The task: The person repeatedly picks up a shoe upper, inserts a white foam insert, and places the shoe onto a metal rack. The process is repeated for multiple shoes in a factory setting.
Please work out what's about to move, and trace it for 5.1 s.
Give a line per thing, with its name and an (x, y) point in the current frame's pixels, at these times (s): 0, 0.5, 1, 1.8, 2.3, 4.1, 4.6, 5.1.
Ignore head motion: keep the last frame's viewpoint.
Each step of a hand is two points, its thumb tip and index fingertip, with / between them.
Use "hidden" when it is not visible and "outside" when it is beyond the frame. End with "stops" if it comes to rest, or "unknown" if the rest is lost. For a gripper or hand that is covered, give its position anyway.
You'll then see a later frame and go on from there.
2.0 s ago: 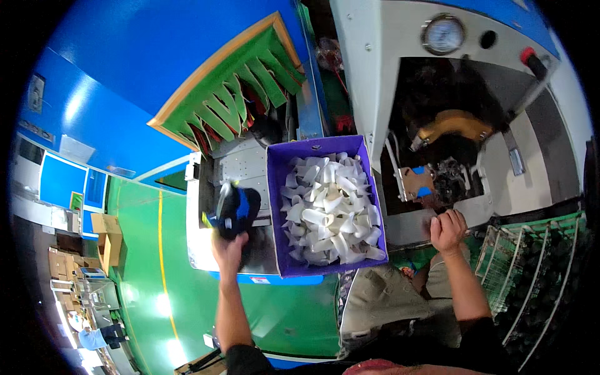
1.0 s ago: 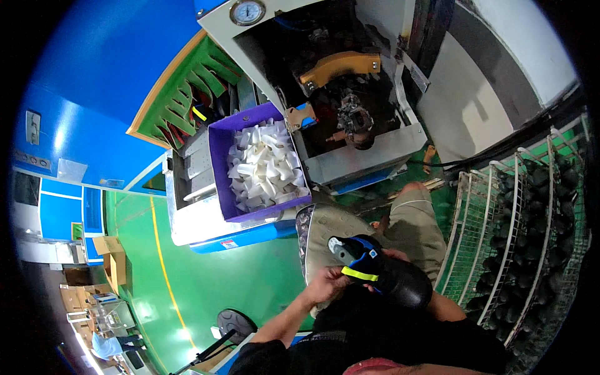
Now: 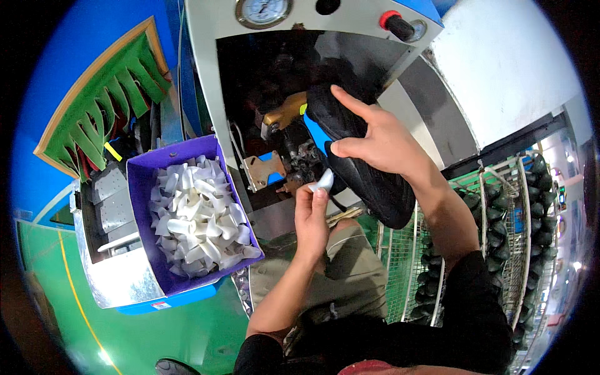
black and blue shoe: (361, 159) (348, 188) (378, 213) (343, 159) (347, 149) (323, 280) (123, 285) (131, 290)
green shoe last: (309, 222) (313, 168) (348, 185) hidden hidden hidden hidden hidden
white foam insert: (323, 182) (321, 228) (378, 273) (321, 216) hidden hidden hidden hidden
left hand: (320, 190)/(326, 189) (316, 237)/(323, 229) (375, 288)/(367, 268) (320, 226)/(322, 222) (269, 243)/(257, 234) (294, 286)/(290, 273) (142, 308)/(137, 309) (137, 157)/(115, 168)
right hand: (343, 150)/(340, 93) (351, 174)/(348, 134) (393, 190)/(363, 180) (320, 142)/(326, 90) (333, 132)/(346, 80) (490, 326)/(488, 318) (431, 248)/(423, 248) (364, 256)/(355, 260)

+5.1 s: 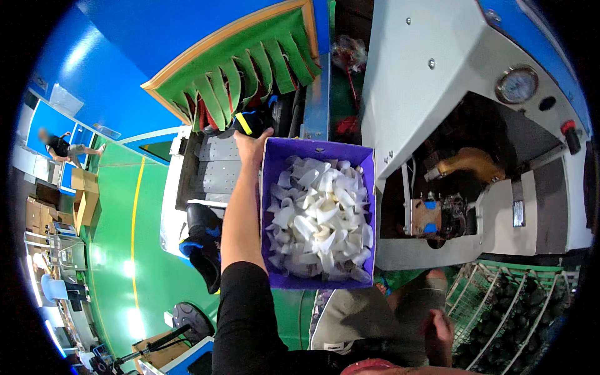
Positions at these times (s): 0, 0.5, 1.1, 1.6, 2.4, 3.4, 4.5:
black and blue shoe: (257, 120) (217, 194) (417, 360) (441, 350) (478, 216) (423, 358) (452, 368)
green shoe last: hidden (201, 137) (320, 255) (405, 321) hidden (458, 235) hidden
white foam insert: hidden hidden hidden (409, 301) (441, 251) hidden hidden
left hand: (269, 129)/(239, 129) (210, 193)/(206, 177) (383, 336)/(370, 332) (412, 310)/(411, 311) (442, 259)/(443, 255) (404, 314)/(423, 321) (415, 357)/(440, 345)
right hand: (440, 313)/(431, 313) (408, 310)/(409, 295) (400, 355)/(437, 309) (444, 338)/(451, 296) (470, 204)/(497, 153) (417, 369)/(434, 344) unknown

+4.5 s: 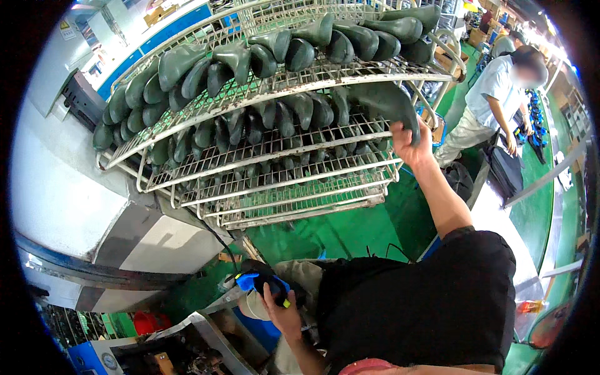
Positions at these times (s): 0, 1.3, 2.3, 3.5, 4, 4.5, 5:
black and blue shoe: (262, 283) outside hidden hidden hidden hidden hidden
black and blue shoe: hidden outside outside outside (264, 369) (251, 358) (174, 372)
green shoe last: hidden hidden hidden hidden outside (262, 370) hidden
white foam insert: hidden hidden hidden hidden outside (262, 369) (256, 359)
left hand: (292, 293)/(267, 285) outside outside outside (287, 363)/(293, 362) (259, 366)/(266, 362) (258, 360)/(260, 360)
right hand: (413, 113)/(395, 112) (205, 283)/(206, 284) (211, 341)/(210, 339) outside (275, 358)/(241, 349) (254, 342)/(234, 340) outside/(145, 360)

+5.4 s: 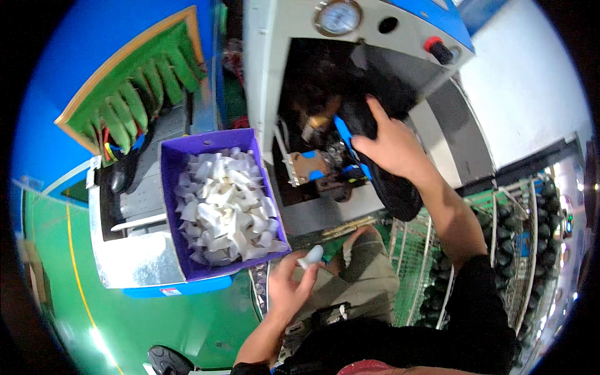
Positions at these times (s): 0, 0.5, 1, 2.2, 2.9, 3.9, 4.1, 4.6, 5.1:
black and blue shoe: (378, 159) (379, 153) (373, 305) (391, 285) (387, 284) (124, 266) (124, 271) stops
black and blue shoe: (125, 167) (125, 167) (125, 167) (125, 167) (125, 167) (125, 167) (125, 167) (134, 174) (281, 303)
green shoe last: hidden hidden (381, 194) (476, 363) (478, 357) hidden hidden hidden hidden
left hand: (312, 266)/(303, 254) (269, 245)/(243, 225) (335, 268)/(356, 274) (372, 308)/(367, 296) (367, 309)/(364, 299) (130, 281)/(121, 278) (135, 203)/(109, 177) (134, 171)/(129, 162) (280, 345)/(246, 310)
right hand: (359, 140)/(375, 100) (363, 154)/(392, 101) (387, 319)/(394, 290) (470, 369)/(475, 364) (470, 350)/(466, 350) (327, 199)/(334, 206) (331, 207)/(338, 215) (328, 205)/(336, 213) (311, 339)/(282, 263)

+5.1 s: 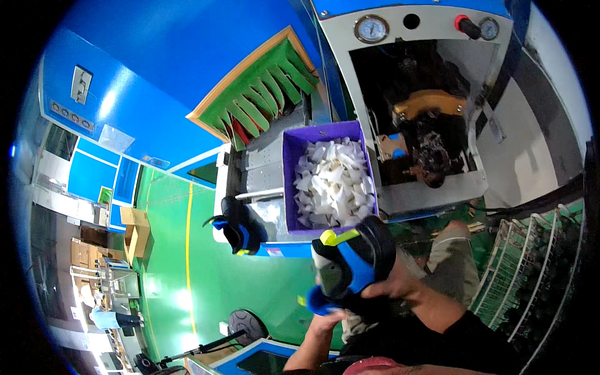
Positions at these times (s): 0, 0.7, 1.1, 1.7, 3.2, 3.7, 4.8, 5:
black and blue shoe: (356, 262) (439, 292) (458, 246) (452, 148) (435, 278) (454, 288) (387, 271) (291, 232)
green shoe last: (328, 272) (416, 279) hidden hidden (453, 160) (536, 281) hidden hidden
white foam insert: (320, 260) (413, 267) (417, 233) (423, 180) hidden hidden hidden hidden
left hand: (342, 307)/(329, 271) (391, 336)/(380, 341) (417, 238)/(419, 233) (421, 183)/(428, 185) (427, 305)/(420, 291) (428, 318)/(433, 303) (339, 273)/(341, 259) (260, 254)/(263, 239)
right hand: (366, 298)/(365, 226) (446, 289)/(442, 265) (460, 254)/(471, 204) (434, 132)/(441, 91) (469, 189)/(455, 167) (518, 310)/(501, 326) unknown

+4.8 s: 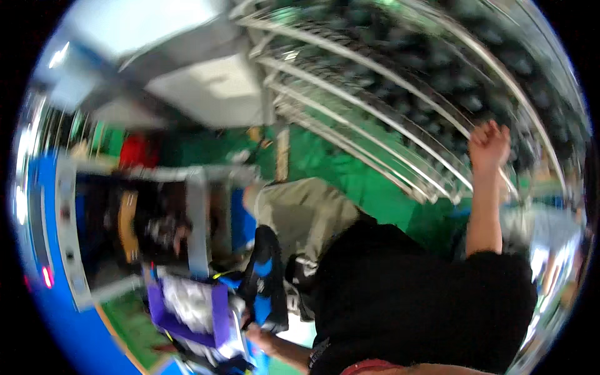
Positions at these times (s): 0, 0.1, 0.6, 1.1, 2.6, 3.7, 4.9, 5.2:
black and blue shoe: hidden hidden (215, 358) outside hidden hidden hidden hidden
black and blue shoe: (262, 279) (216, 342) (226, 371) outside hidden hidden hidden hidden
black and blue shoe: hidden hidden hidden hidden (198, 354) (290, 255) (153, 216) (149, 214)
green shoe last: hidden hidden hidden hidden (183, 360) (257, 279) hidden hidden
white foam insert: hidden hidden hidden hidden hidden (249, 283) (179, 238) (188, 262)
left hand: (250, 322)/(242, 314) (228, 368)/(221, 360) (236, 362)/(237, 367) outside (229, 368)/(222, 356) (304, 294)/(307, 295) (179, 243)/(184, 233) (189, 265)/(192, 262)
right hand: (499, 127)/(489, 127) (446, 107)/(438, 112) (268, 152)/(272, 156) (223, 207)/(231, 206) (201, 238)/(199, 232) (296, 256)/(279, 255) (139, 223)/(116, 195) (141, 220)/(113, 200)

